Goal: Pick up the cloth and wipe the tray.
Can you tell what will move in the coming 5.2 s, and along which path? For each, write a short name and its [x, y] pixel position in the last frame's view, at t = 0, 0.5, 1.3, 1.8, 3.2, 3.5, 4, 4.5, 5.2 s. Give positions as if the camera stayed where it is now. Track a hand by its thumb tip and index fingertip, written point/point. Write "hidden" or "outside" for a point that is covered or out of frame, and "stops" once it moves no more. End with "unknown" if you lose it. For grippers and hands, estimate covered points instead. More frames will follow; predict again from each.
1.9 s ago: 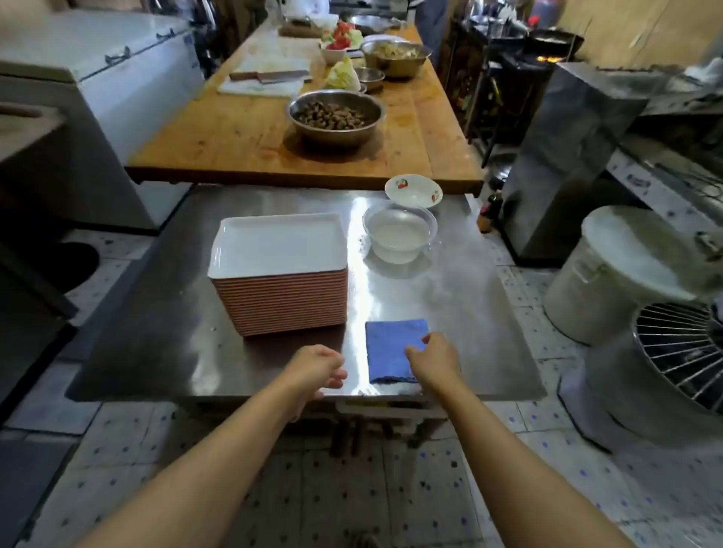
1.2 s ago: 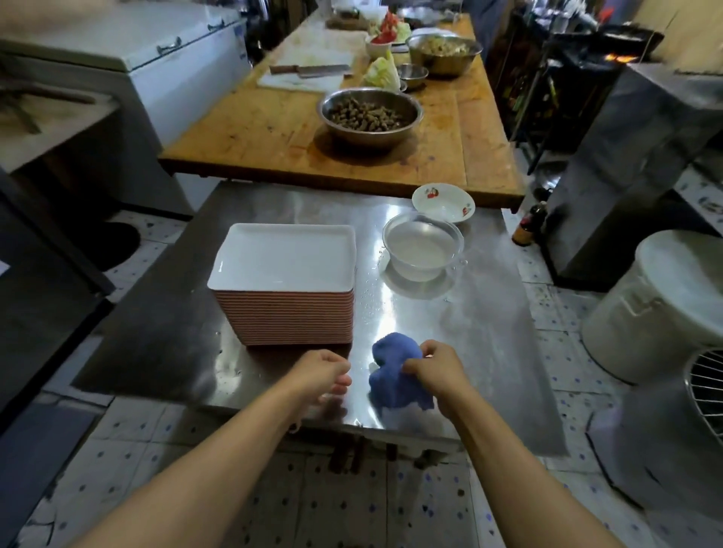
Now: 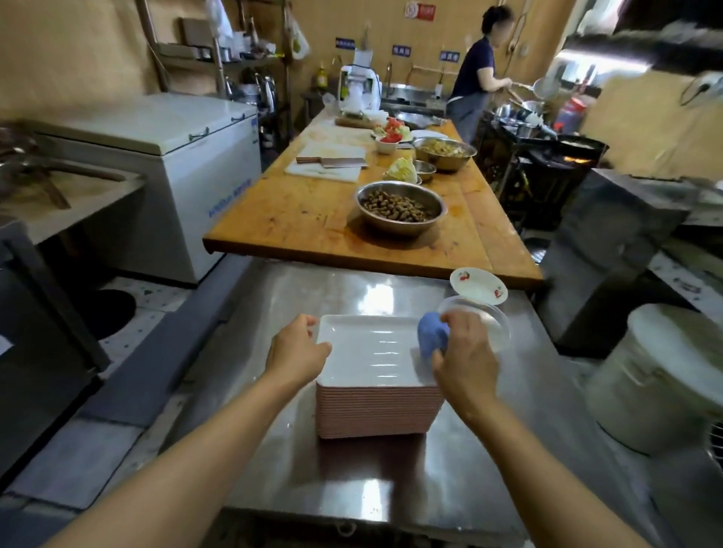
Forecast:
blue cloth: [432, 334] [417, 331] [334, 357] [384, 361] [424, 364] [436, 360] [487, 371] [476, 313] [298, 221]
red and white rectangular tray: [376, 350] [376, 350] [376, 350] [376, 350] [376, 350] [376, 350] [384, 355] [375, 302] [308, 321]
left hand: [327, 340]/[314, 318] [317, 362]/[328, 331] [324, 362]/[324, 331] [322, 357]/[319, 327] [313, 354]/[323, 328] [341, 352]/[335, 324] [380, 378]/[387, 373] [361, 303]/[363, 299] [271, 297]/[280, 295]
right hand: [437, 341]/[442, 322] [422, 353]/[420, 339] [339, 361]/[326, 353] [397, 386]/[387, 377] [444, 379]/[423, 363] [455, 380]/[440, 369] [487, 370]/[492, 370] [475, 315]/[486, 290] [292, 244]/[293, 195]

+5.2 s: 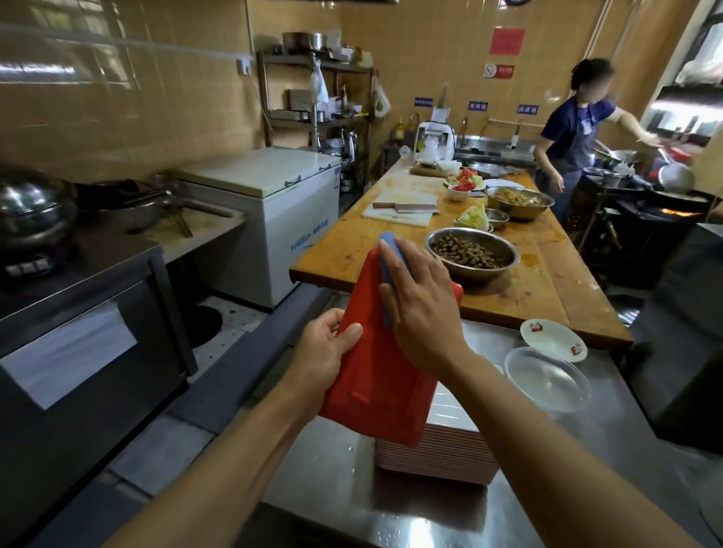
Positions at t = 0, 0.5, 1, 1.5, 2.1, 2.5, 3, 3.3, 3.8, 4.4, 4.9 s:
blue cloth: [389, 262] [443, 282] [449, 337] [505, 340] [417, 288] [464, 309] [377, 324] [345, 303] [378, 332] [313, 353] [374, 364]
red and white rectangular tray: [387, 347] [406, 323] [398, 304] [426, 322] [411, 319] [398, 319] [403, 316] [380, 320] [311, 338] [290, 352] [293, 364]
left hand: [361, 322]/[367, 321] [370, 308]/[377, 302] [368, 303]/[376, 293] [415, 304]/[421, 261] [389, 309]/[383, 274] [363, 307]/[360, 284] [349, 297]/[369, 301] [325, 305]/[343, 304] [263, 326]/[273, 326] [243, 350]/[249, 350] [287, 375]/[289, 368]
right hand: [382, 280]/[386, 241] [435, 284]/[460, 259] [423, 325]/[444, 297] [471, 347]/[466, 299] [418, 282]/[422, 239] [466, 313]/[465, 270] [376, 362]/[374, 317] [343, 331]/[343, 289] [372, 346]/[383, 312] [328, 391]/[310, 345] [377, 363]/[375, 342]

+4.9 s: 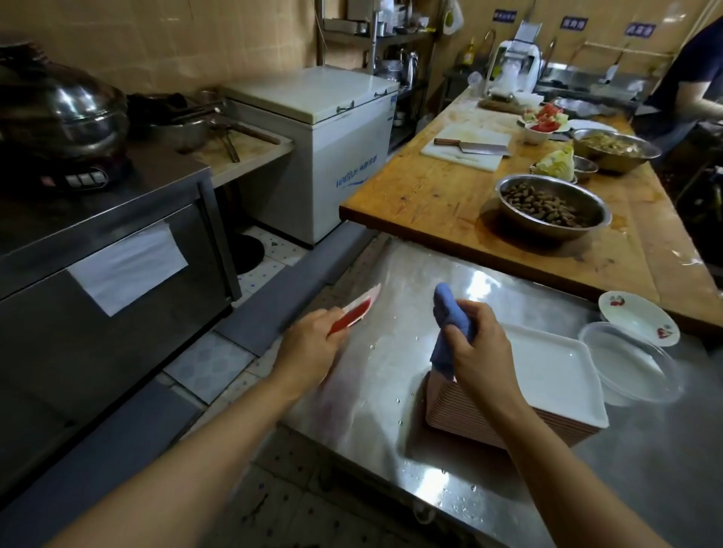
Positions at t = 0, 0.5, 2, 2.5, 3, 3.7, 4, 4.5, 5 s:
blue cloth: [448, 327] [488, 347] [551, 354] [537, 384] [455, 367] [561, 364] [484, 360] [590, 396] [664, 429]
red and white rectangular tray: [352, 313] [355, 355] [359, 363] stops
left hand: [346, 324]/[347, 315] [366, 384]/[373, 371] [445, 360]/[455, 335] [446, 360]/[455, 330] [446, 343]/[460, 330] [445, 363]/[454, 334] [445, 361]/[454, 338] [444, 358]/[445, 336] [513, 400]/[528, 371]
right hand: [452, 326]/[451, 302] [488, 347]/[489, 319] [545, 367]/[548, 350] [544, 417]/[526, 397] [455, 357]/[454, 344] [546, 389]/[552, 370] [485, 396]/[472, 369] [598, 421]/[587, 399] [654, 432]/[652, 419]

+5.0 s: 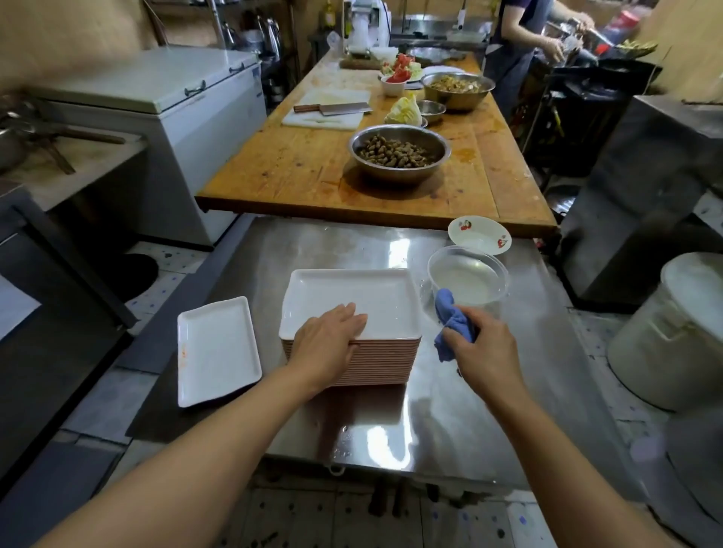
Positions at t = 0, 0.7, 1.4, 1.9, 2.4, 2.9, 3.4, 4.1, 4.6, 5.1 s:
blue cloth: [452, 323] [426, 277] [148, 161] [264, 191] [288, 268] [337, 286] [235, 220] [294, 247] [162, 284] [183, 268]
red and white rectangular tray: [350, 304] [347, 257] [193, 282] [221, 282] [229, 240] [256, 278] [241, 269] [227, 259] [245, 254] [150, 284]
left hand: [352, 339]/[363, 309] [322, 272]/[326, 264] [146, 259]/[156, 244] [168, 260]/[171, 243] [173, 229]/[171, 210] [204, 224]/[186, 152] [206, 252]/[208, 183] [153, 244]/[165, 223] [150, 244]/[185, 250] [62, 276]/[65, 266]
right hand: [447, 329]/[441, 318] [418, 279]/[419, 262] [152, 184]/[145, 129] [257, 188]/[289, 148] [262, 254]/[298, 206] [305, 291]/[320, 231] [214, 207]/[205, 129] [279, 247]/[291, 189] [143, 330]/[162, 267] [159, 273]/[185, 219]

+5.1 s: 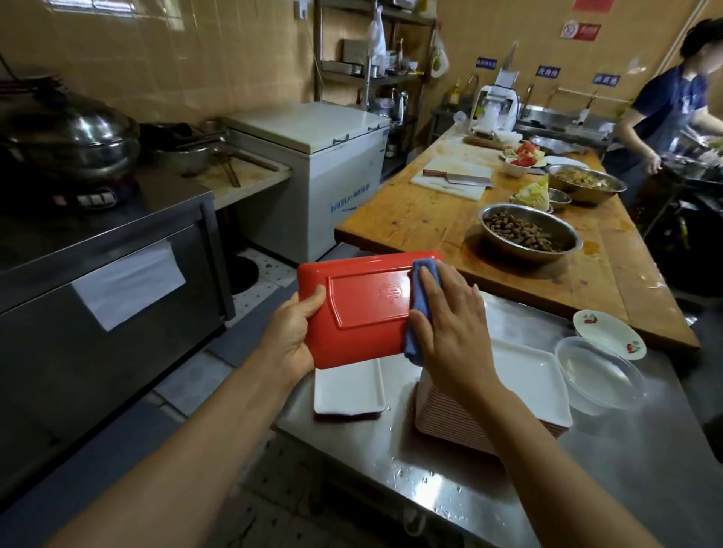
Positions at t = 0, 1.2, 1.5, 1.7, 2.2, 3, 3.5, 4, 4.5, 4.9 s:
blue cloth: [420, 305] [449, 360] [458, 359] [462, 359] [482, 363] [507, 351] [541, 396] [442, 379] [525, 370] [465, 372]
red and white rectangular tray: [372, 307] [351, 371] stops
left hand: [328, 286]/[333, 279] [362, 400]/[367, 390] [363, 418]/[366, 391] [362, 413]/[362, 388] [406, 377]/[394, 357] [433, 372]/[443, 338] [433, 373]/[440, 337] [434, 349]/[445, 340] [434, 366]/[441, 340] [434, 364]/[438, 341]
right hand: [413, 306]/[423, 266] [452, 336]/[450, 334] [465, 337]/[461, 333] [468, 338]/[466, 333] [488, 345]/[487, 337] [513, 351]/[507, 343] [547, 417]/[534, 412] [446, 371]/[438, 361] [531, 375]/[519, 363] [464, 386]/[457, 374]

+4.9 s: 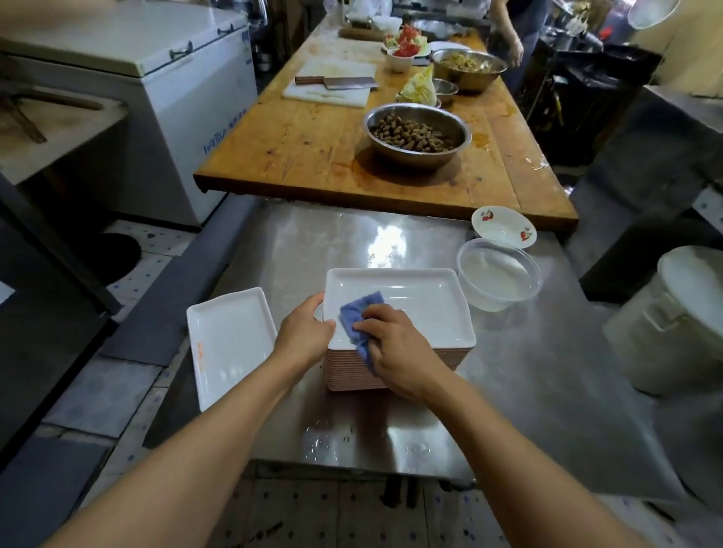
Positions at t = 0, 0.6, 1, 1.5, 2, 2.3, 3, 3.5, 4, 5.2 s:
blue cloth: [360, 321] [479, 331] [493, 348] [512, 330] [429, 222] [261, 182] [345, 263] [399, 291] [459, 273] [406, 249]
red and white rectangular tray: [400, 308] [400, 308] [402, 310] [410, 314] [333, 277] [257, 318] [251, 257] [300, 246] [339, 273] [293, 255]
left hand: [327, 320]/[329, 290] [351, 317]/[333, 285] [402, 349]/[409, 306] [407, 322]/[414, 318] [317, 262]/[320, 250] [246, 274]/[250, 248] [217, 228]/[205, 201] [266, 244]/[260, 211] [292, 245]/[292, 159] [244, 237]/[242, 233]
right hand: [361, 339]/[353, 325] [492, 336]/[489, 340] [506, 347]/[494, 351] [521, 321]/[511, 330] [429, 218]/[433, 190] [258, 197]/[225, 136] [344, 258]/[337, 233] [367, 278]/[388, 236] [421, 288]/[423, 224] [381, 304]/[392, 222]

